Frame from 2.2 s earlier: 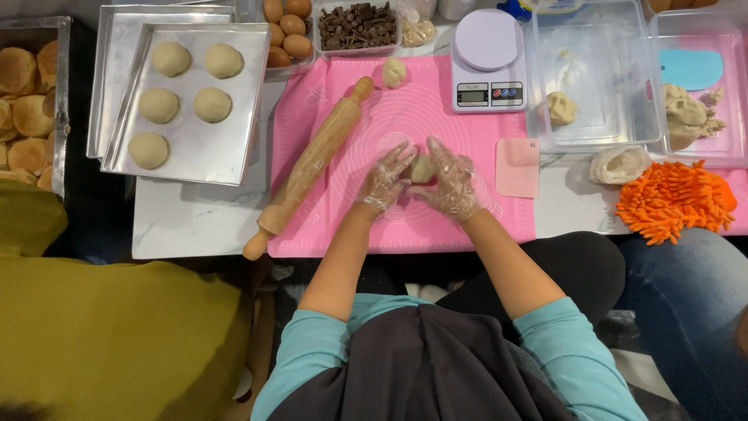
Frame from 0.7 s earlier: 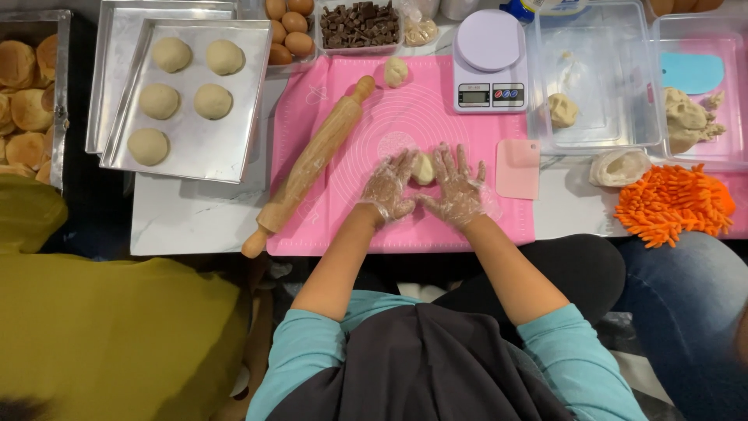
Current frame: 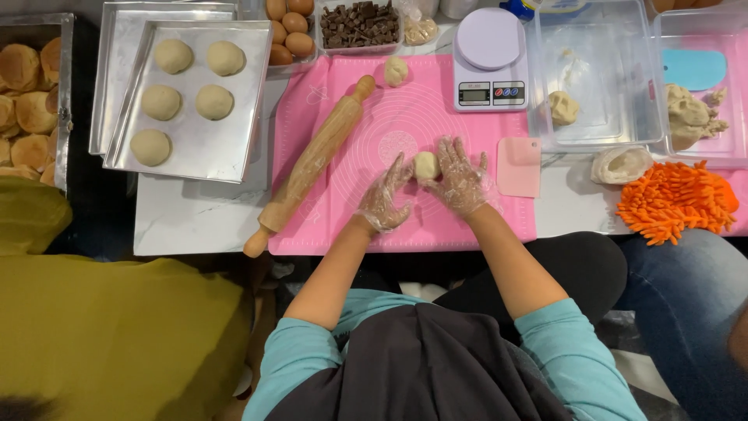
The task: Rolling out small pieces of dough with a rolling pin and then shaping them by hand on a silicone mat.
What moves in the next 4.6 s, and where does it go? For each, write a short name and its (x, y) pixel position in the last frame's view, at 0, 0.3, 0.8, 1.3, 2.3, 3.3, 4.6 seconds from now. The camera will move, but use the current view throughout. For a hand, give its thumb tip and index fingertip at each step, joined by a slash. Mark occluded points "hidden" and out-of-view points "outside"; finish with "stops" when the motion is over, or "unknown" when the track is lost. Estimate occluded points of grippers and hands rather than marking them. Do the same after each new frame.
left hand: (407, 207)/(401, 153) (409, 203)/(400, 151) (403, 201)/(399, 153) (407, 202)/(423, 161) (401, 197)/(398, 144) (403, 198)/(401, 147) (409, 208)/(410, 149)
right hand: (421, 188)/(440, 143) (415, 188)/(436, 145) (421, 191)/(436, 146) (406, 191)/(443, 146) (409, 171)/(436, 131) (411, 200)/(416, 162) (411, 201)/(435, 153)

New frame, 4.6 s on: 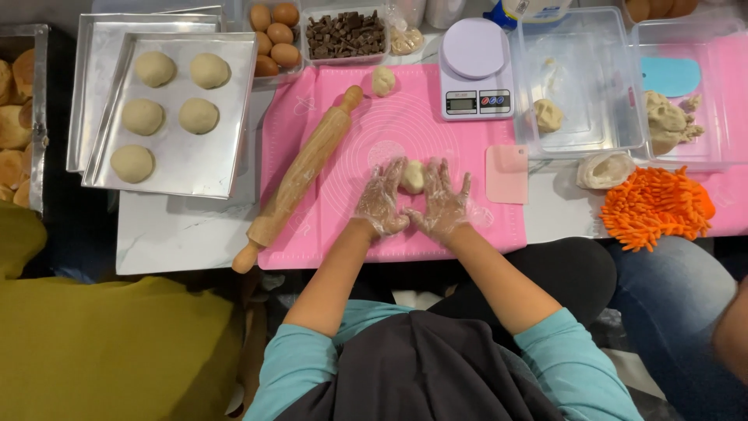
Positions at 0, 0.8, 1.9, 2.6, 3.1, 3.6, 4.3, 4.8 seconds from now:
smooth round dough ball: (413, 177) (412, 173) (412, 173) (413, 174) (412, 176) (409, 176) (415, 183) (434, 155)
left hand: (400, 218)/(400, 159) (401, 213)/(404, 157) (380, 190)/(382, 160) (404, 211)/(401, 155) (398, 206)/(408, 159) (373, 175)/(371, 141) (376, 176)/(378, 143) (420, 178)/(415, 146)
right hand: (402, 211)/(424, 163) (414, 187)/(438, 141) (398, 185)/(421, 145) (402, 208)/(432, 160) (403, 199)/(429, 149) (397, 184)/(396, 174) (406, 193)/(410, 174) (429, 161)/(442, 130)

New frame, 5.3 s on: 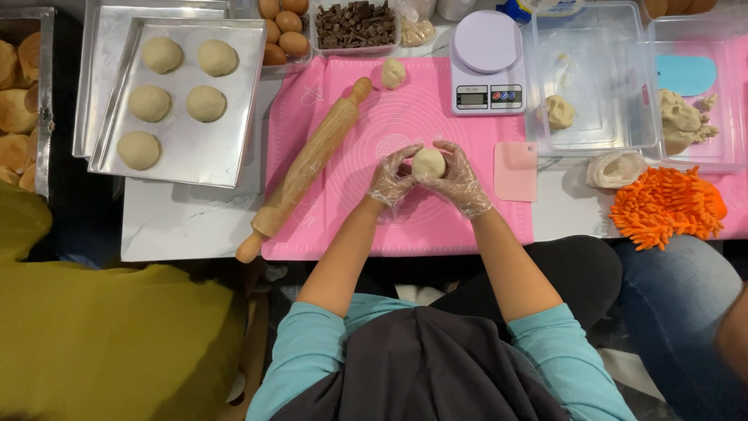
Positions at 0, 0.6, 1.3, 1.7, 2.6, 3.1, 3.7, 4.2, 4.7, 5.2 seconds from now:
smooth round dough ball: (428, 165) (431, 171) (423, 163) (430, 172) (411, 165) (433, 172) (428, 169) (424, 172) stops
left hand: (427, 178)/(421, 145) (419, 173)/(427, 157) (412, 162)/(406, 146) (419, 175)/(413, 146) (419, 175)/(409, 141) (406, 168)/(405, 144) (401, 182)/(409, 143) (393, 177)/(406, 149) (397, 177)/(405, 152) (384, 166)/(389, 139)
right hand: (417, 188)/(432, 146) (420, 196)/(428, 154) (419, 180)/(428, 148) (423, 193)/(427, 153) (415, 177)/(420, 156) (442, 176)/(447, 149) (413, 183)/(434, 142) (413, 186)/(422, 152) (407, 173)/(428, 140) (403, 180)/(420, 144)

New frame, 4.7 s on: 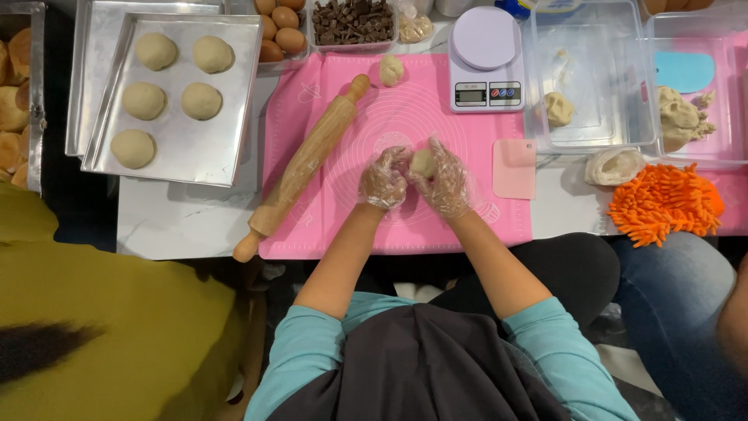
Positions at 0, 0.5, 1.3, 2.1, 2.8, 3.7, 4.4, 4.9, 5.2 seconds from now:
left hand: (397, 175)/(404, 150) (383, 163)/(388, 137) (389, 167)/(383, 135) (384, 168)/(384, 138) (414, 211)/(416, 140) (421, 211)/(416, 157) (421, 204)/(424, 146) (406, 190)/(412, 137) (409, 197)/(412, 138)
right hand: (407, 171)/(428, 137) (403, 177)/(420, 141) (412, 167)/(417, 149) (407, 194)/(422, 146) (401, 202)/(439, 159) (413, 195)/(439, 146) (417, 193)/(442, 149) (409, 193)/(421, 149) (405, 198)/(416, 153)

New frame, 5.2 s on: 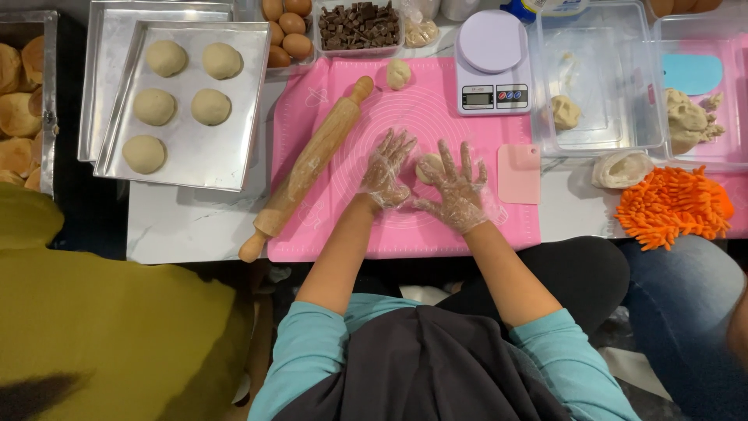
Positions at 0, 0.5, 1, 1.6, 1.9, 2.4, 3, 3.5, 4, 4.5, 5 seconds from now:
smooth round dough ball: (429, 170) (429, 170) (436, 169) (443, 169) (436, 166) (438, 174) (443, 180) (441, 178) (424, 167) stops
left hand: (414, 199)/(417, 141) (411, 199)/(426, 153) (387, 157)/(393, 145) (395, 175)/(413, 146) (402, 191)/(422, 153) (406, 197)/(424, 152) (418, 202)/(433, 155) (419, 202)/(433, 154) (426, 181)/(420, 148) (427, 179)/(418, 138) (427, 181)/(419, 145)
right hand: (410, 200)/(421, 156) (415, 193)/(437, 148) (423, 158)/(424, 151) (428, 186)/(446, 144) (423, 184)/(449, 140) (423, 192)/(436, 156) (433, 205)/(440, 165) (426, 197)/(441, 159) (420, 180)/(429, 155) (421, 183)/(435, 146) (430, 176)/(430, 153)

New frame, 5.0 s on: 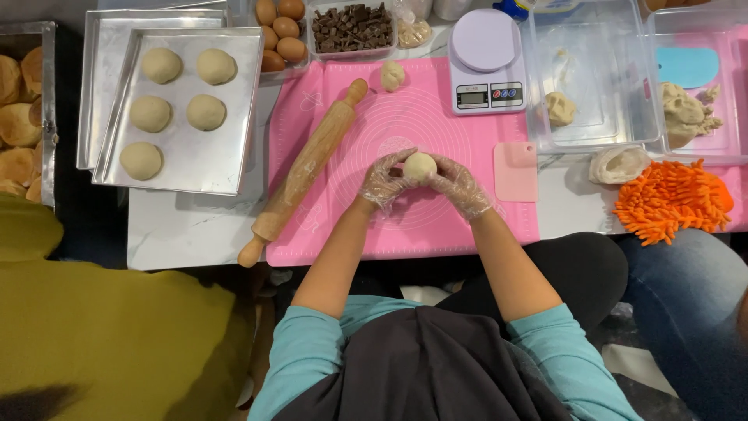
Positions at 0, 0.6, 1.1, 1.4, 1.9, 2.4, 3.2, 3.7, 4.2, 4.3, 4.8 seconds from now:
smooth round dough ball: (420, 170) (419, 166) (417, 168) (420, 166) (420, 168) (419, 167) (421, 174) (421, 173) (459, 153) (461, 150) (464, 145)
left hand: (422, 183)/(413, 148) (410, 173)/(404, 143) (418, 182)/(411, 146) (415, 171)/(411, 152) (411, 167)/(412, 156) (410, 165)/(408, 150) (417, 178)/(416, 157) (412, 167)/(410, 155) (390, 165)/(389, 146) (384, 171)/(380, 142) (374, 158)/(373, 131)
right hand: (424, 179)/(424, 156) (420, 183)/(425, 156) (421, 176)/(425, 153) (423, 181)/(434, 149) (417, 186)/(428, 150) (421, 177)/(429, 151) (413, 191)/(420, 160) (422, 178)/(423, 159) (459, 143)/(466, 132) (465, 140)/(472, 126) (607, 154)/(603, 149)

